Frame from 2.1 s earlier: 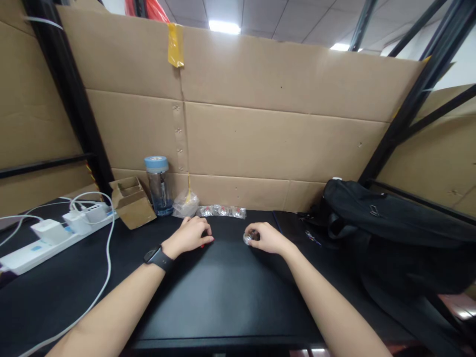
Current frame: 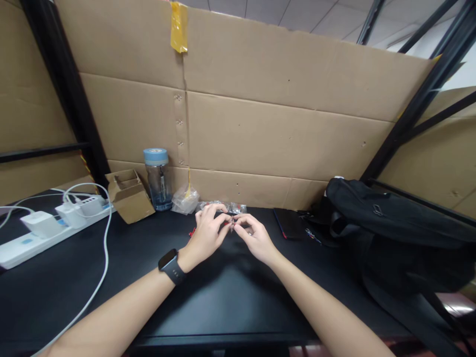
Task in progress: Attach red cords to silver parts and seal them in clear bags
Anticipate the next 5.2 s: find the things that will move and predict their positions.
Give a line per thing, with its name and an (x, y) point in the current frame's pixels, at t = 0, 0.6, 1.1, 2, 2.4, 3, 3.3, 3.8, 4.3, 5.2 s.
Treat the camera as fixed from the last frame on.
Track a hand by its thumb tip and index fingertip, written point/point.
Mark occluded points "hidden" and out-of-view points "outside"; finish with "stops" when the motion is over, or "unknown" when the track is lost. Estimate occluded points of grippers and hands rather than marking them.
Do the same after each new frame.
round silver disc: (233, 224) (236, 241) (233, 254) stops
round silver disc: hidden (251, 235) (250, 234) (234, 226) (234, 227) (234, 236) (246, 244) (249, 256) stops
short red cord: hidden (239, 241) (233, 253) stops
short red cord: hidden hidden hidden (230, 225) (231, 227) (237, 236) (249, 242) (250, 253) (250, 253) hidden
small clear plastic bag: hidden hidden hidden hidden hidden hidden hidden hidden (190, 199) (238, 225)
left hand: (229, 224)/(230, 224) (206, 231)/(203, 232) (212, 235)/(208, 237) (231, 225)/(231, 226) (229, 225)/(231, 227) (226, 224)/(228, 221) (236, 253)/(235, 249) (222, 227)/(222, 224) (197, 214)/(202, 203) (219, 221)/(225, 218)
right hand: (236, 227)/(236, 229) (243, 238)/(244, 241) (251, 239)/(246, 231) (234, 236)/(234, 222) (232, 236)/(236, 227) (241, 233)/(243, 236) (252, 240)/(255, 243) (253, 246)/(252, 248) (253, 246)/(250, 247) (254, 251)/(252, 250)

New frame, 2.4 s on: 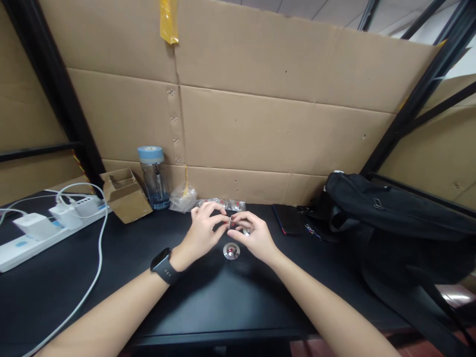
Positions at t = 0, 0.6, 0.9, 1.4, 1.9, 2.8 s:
round silver disc: (232, 224) (232, 233) (245, 240) (248, 252) stops
round silver disc: (246, 231) (248, 229) (256, 231) (250, 232) (253, 236) (254, 239)
short red cord: (228, 224) (235, 233) (247, 238) (249, 250) (249, 250) hidden
small clear plastic bag: hidden hidden hidden hidden (188, 197) (237, 222)
left hand: (227, 222)/(229, 224) (224, 221)/(226, 218) (235, 250)/(234, 245) (220, 225)/(220, 221) (195, 211)/(200, 200) (217, 218)/(223, 215)
right hand: (230, 233)/(234, 224) (239, 229)/(241, 233) (251, 237)/(254, 239) (252, 242)/(251, 244) (252, 242)/(249, 243) (253, 248)/(251, 246)

